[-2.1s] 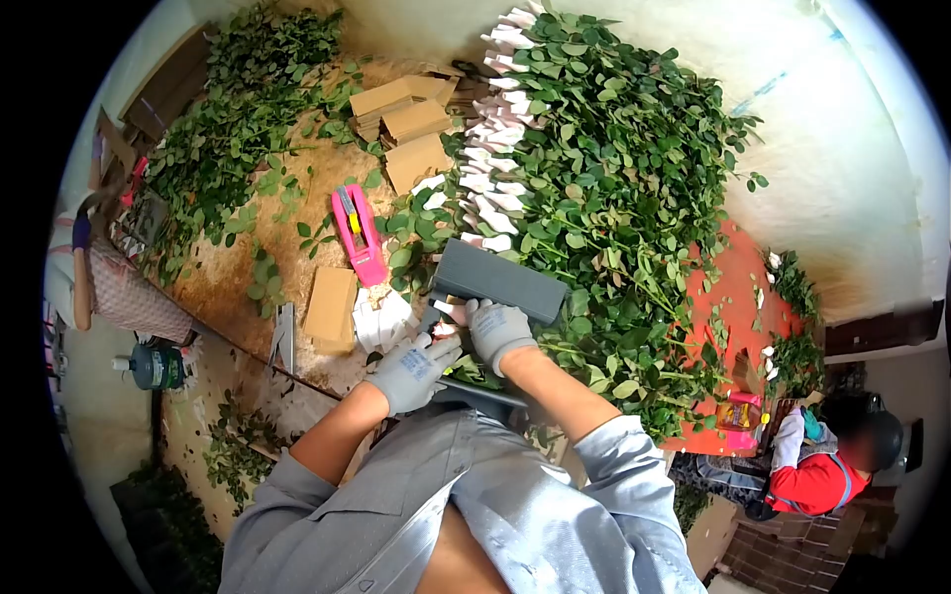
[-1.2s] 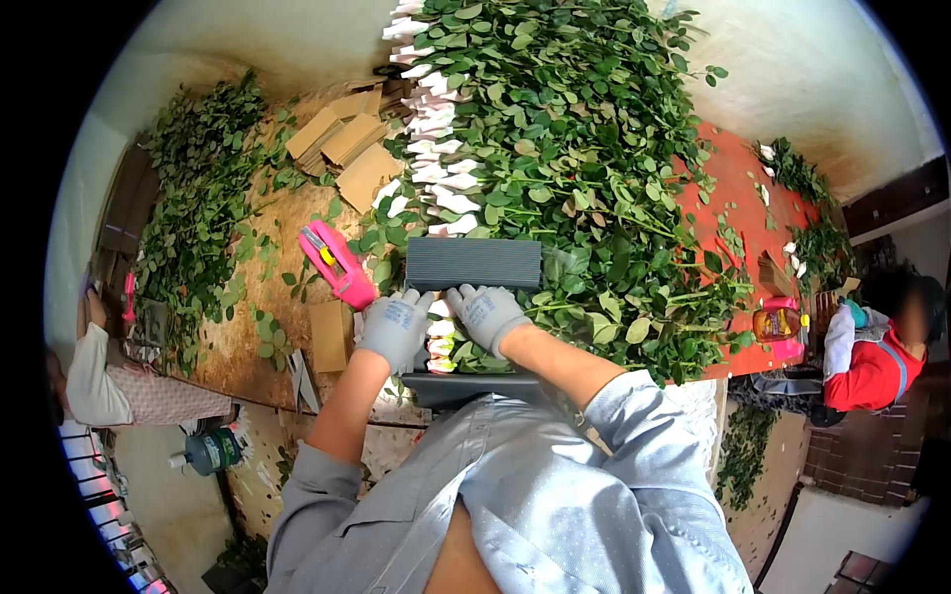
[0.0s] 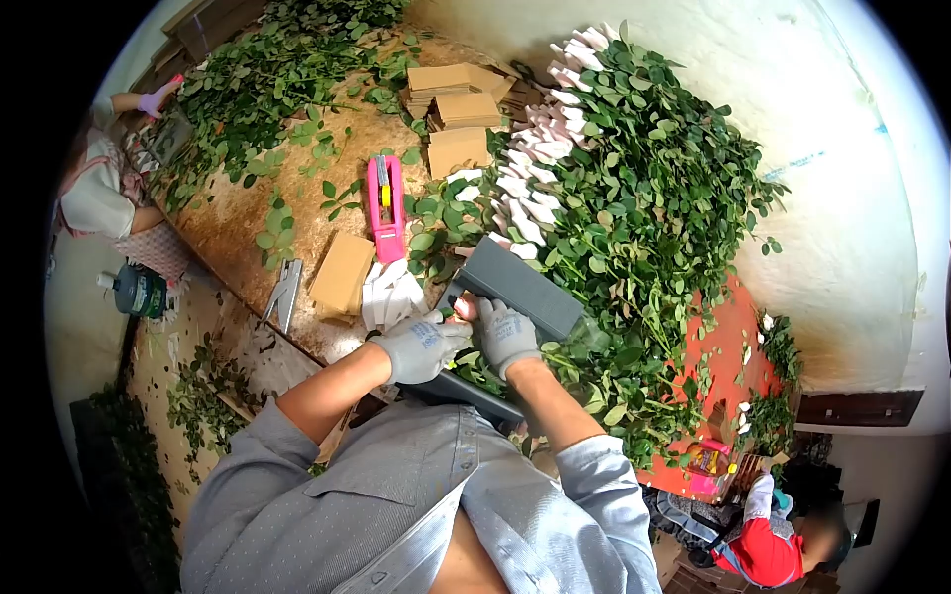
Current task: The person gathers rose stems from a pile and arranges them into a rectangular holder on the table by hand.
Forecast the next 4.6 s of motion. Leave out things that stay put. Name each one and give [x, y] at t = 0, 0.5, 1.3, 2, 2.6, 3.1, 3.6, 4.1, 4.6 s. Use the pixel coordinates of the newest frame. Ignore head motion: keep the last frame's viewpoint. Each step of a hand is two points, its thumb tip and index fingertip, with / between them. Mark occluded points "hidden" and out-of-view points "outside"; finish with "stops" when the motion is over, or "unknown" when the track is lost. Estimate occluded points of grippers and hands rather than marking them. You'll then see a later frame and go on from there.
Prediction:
leafy pink rose stem: hidden hidden hidden hidden [658, 105] [648, 136] [675, 214] [551, 351] [553, 353]
left hand: [446, 358]/[465, 344] [460, 350]/[477, 333] [452, 349]/[474, 331] [455, 352]/[470, 331] [439, 356]/[457, 339] [442, 348]/[459, 331] [464, 353]/[480, 333] [450, 349]/[455, 333] [461, 349]/[467, 334]
right hand: [481, 326]/[484, 305] [481, 320]/[477, 307] [551, 374]/[565, 372] [657, 220]/[660, 212] [665, 104]/[669, 99] [651, 142]/[652, 139] [688, 226]/[685, 215] [581, 373]/[584, 362] [565, 357]/[574, 342]

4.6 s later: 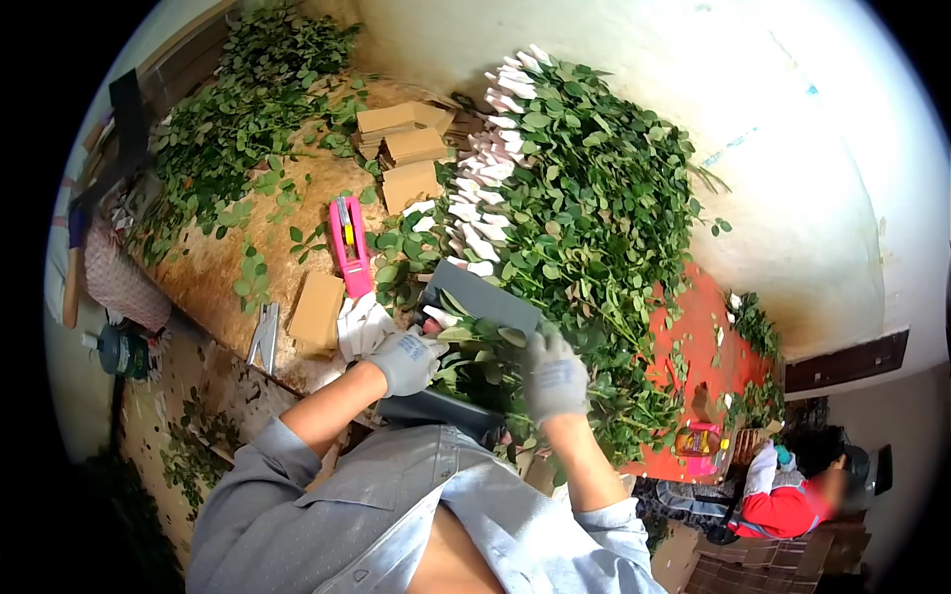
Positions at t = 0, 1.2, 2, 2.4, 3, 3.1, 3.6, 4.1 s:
leafy pink rose stem: [517, 353] [503, 356] [499, 351] [500, 352] stops
left hand: [434, 365]/[438, 351] [420, 325]/[426, 306] [426, 369]/[435, 351] [426, 374]/[435, 351] [439, 340]/[431, 318] [433, 344]/[430, 320] [439, 346]/[435, 338] [424, 338]/[419, 320]
right hand: [529, 356]/[535, 341] [459, 334]/[461, 324] [460, 334]/[452, 317] [462, 337]/[451, 317] [457, 334]/[452, 318] [454, 333]/[451, 320] [455, 336]/[453, 321] [463, 344]/[461, 330]

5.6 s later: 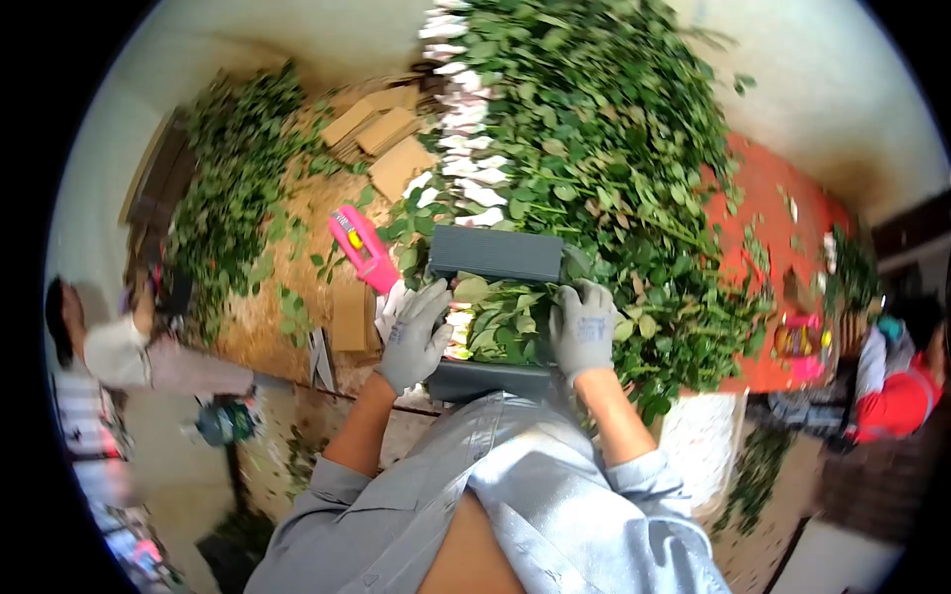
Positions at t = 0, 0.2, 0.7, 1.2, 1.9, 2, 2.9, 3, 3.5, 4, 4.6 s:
dark gray corrugated wrapping sheet: [495, 260] [495, 260] [493, 329] [487, 307] [488, 292] [492, 292] [503, 292] [504, 294] [498, 300] stops
bunch of white bud sleeves: [392, 309] [392, 309] [392, 309] [392, 309] [392, 309] [392, 309] [392, 309] [392, 309] [409, 309] [405, 299] [351, 312]
left hand: [446, 330]/[447, 295] [422, 356]/[408, 325] [422, 408]/[411, 376] [423, 372]/[418, 342] [465, 372]/[465, 352] [470, 367]/[470, 341] [470, 352]/[461, 352] [469, 349]/[463, 344] [414, 331]/[393, 292] [424, 327]/[416, 300] [357, 321]/[358, 314]
right hand: [558, 310]/[563, 290] [486, 313]/[479, 281] [512, 304]/[514, 300] [489, 335]/[486, 298] [455, 332]/[455, 294] [478, 296]/[474, 273] [474, 318]/[464, 289] stops

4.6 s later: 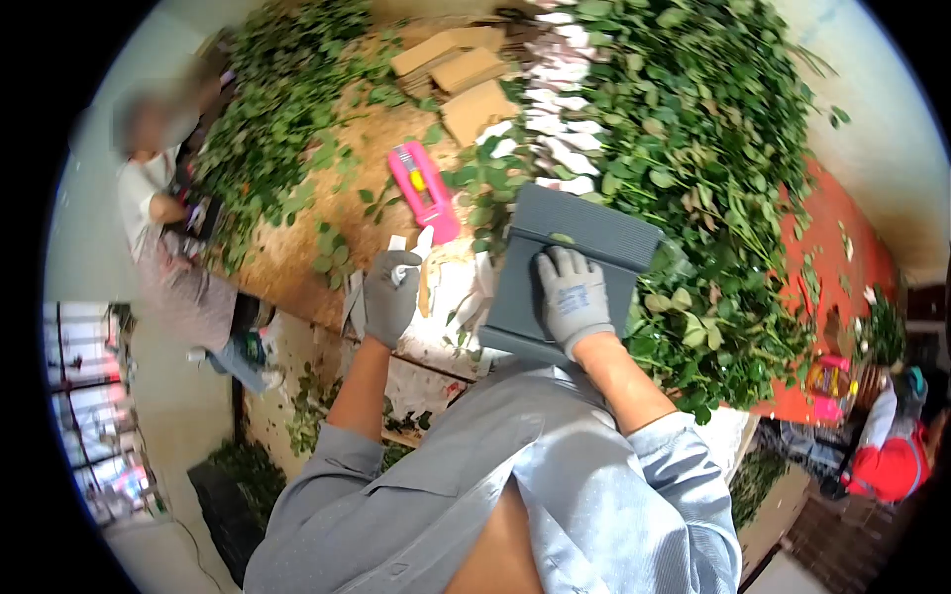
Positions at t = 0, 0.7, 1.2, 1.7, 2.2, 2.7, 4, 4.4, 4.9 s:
bunch of white bud sleeves: [406, 263] [397, 358] hidden hidden hidden hidden hidden hidden hidden
bunch of white bud sleeves: [468, 297] [468, 297] [464, 285] [459, 287] [457, 291] [454, 290] [449, 271] [491, 264] [392, 417]
left hand: [413, 274]/[416, 267] [419, 356]/[405, 350] [469, 312]/[450, 279] [454, 303]/[436, 282] [460, 305]/[437, 277] [462, 305]/[433, 278] [442, 287]/[440, 266] [497, 281]/[495, 268] [382, 423]/[386, 405]

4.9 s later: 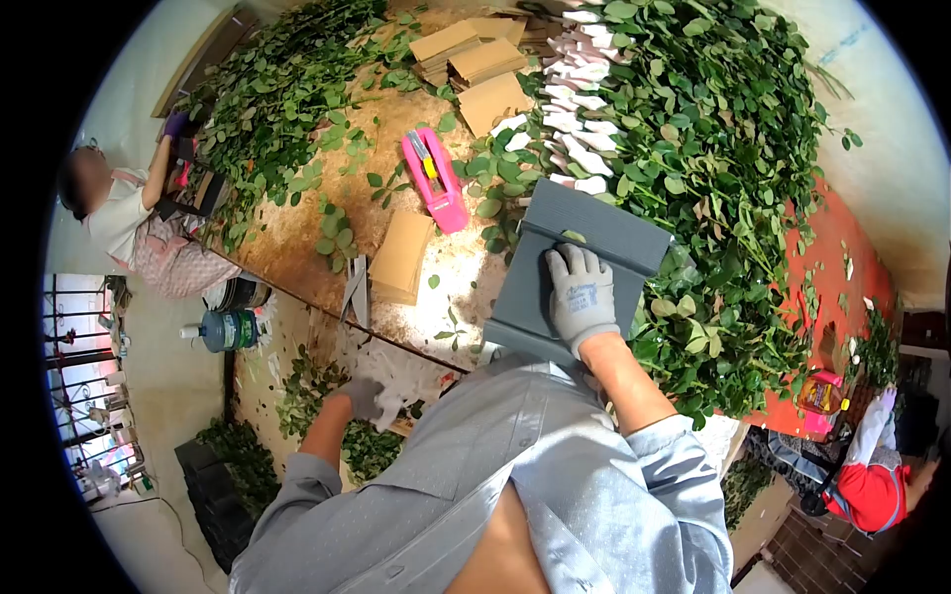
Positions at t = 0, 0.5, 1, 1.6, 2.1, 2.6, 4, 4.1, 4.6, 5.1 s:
brown cardboard rectangle: [400, 252] [400, 252] [400, 252] [400, 252] [400, 252] [400, 252] [404, 236] [406, 239] [474, 250] [545, 294]
left hand: [377, 411]/[381, 392] [488, 336]/[487, 302] [516, 340]/[532, 310] [514, 338]/[534, 311] [527, 354]/[543, 325] [551, 359]/[557, 352] [415, 263]/[382, 225] [410, 264]/[381, 224] [461, 259]/[462, 226] [534, 301]/[544, 286]
right hand: [561, 284]/[552, 253] [557, 283]/[554, 258] [550, 291]/[556, 268] [552, 291]/[555, 263] [555, 297]/[557, 268] [557, 302]/[557, 272] [557, 292]/[548, 265] [556, 294]/[546, 266] [556, 291]/[547, 260] [566, 314]/[558, 282]

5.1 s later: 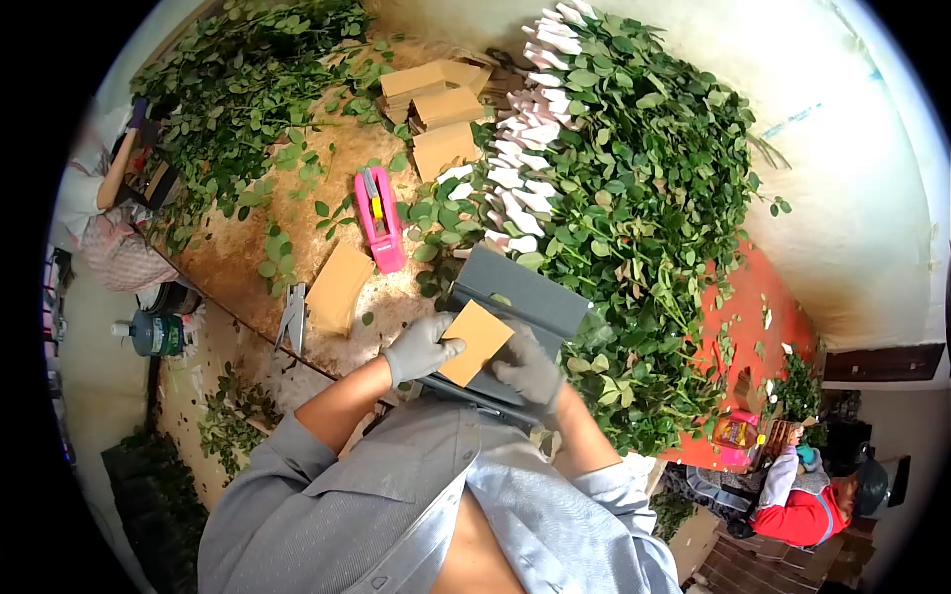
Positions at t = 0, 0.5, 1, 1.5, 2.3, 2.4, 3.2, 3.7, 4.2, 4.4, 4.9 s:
brown cardboard rectangle: [473, 342] [476, 342] [474, 343] [471, 336] [472, 341] [474, 336] [478, 337] [474, 344] [481, 320] [484, 327] [472, 345]
left hand: [463, 348]/[472, 335] [450, 340]/[454, 326] [449, 395]/[460, 361] [445, 390]/[456, 366] [451, 392]/[465, 374] [445, 393]/[456, 376] [457, 393]/[471, 375] [452, 395]/[462, 377] [458, 386]/[471, 374] [459, 391]/[475, 377] [447, 395]/[469, 374]
right hand: [492, 362]/[486, 333] [495, 325]/[502, 337] [492, 321]/[497, 326] [479, 347]/[483, 324] [503, 373]/[498, 324] [584, 493]/[576, 438] [640, 560]/[657, 530] [624, 530]/[644, 489] [709, 571]/[741, 540] [724, 580]/[756, 554] [792, 562]/[829, 537]

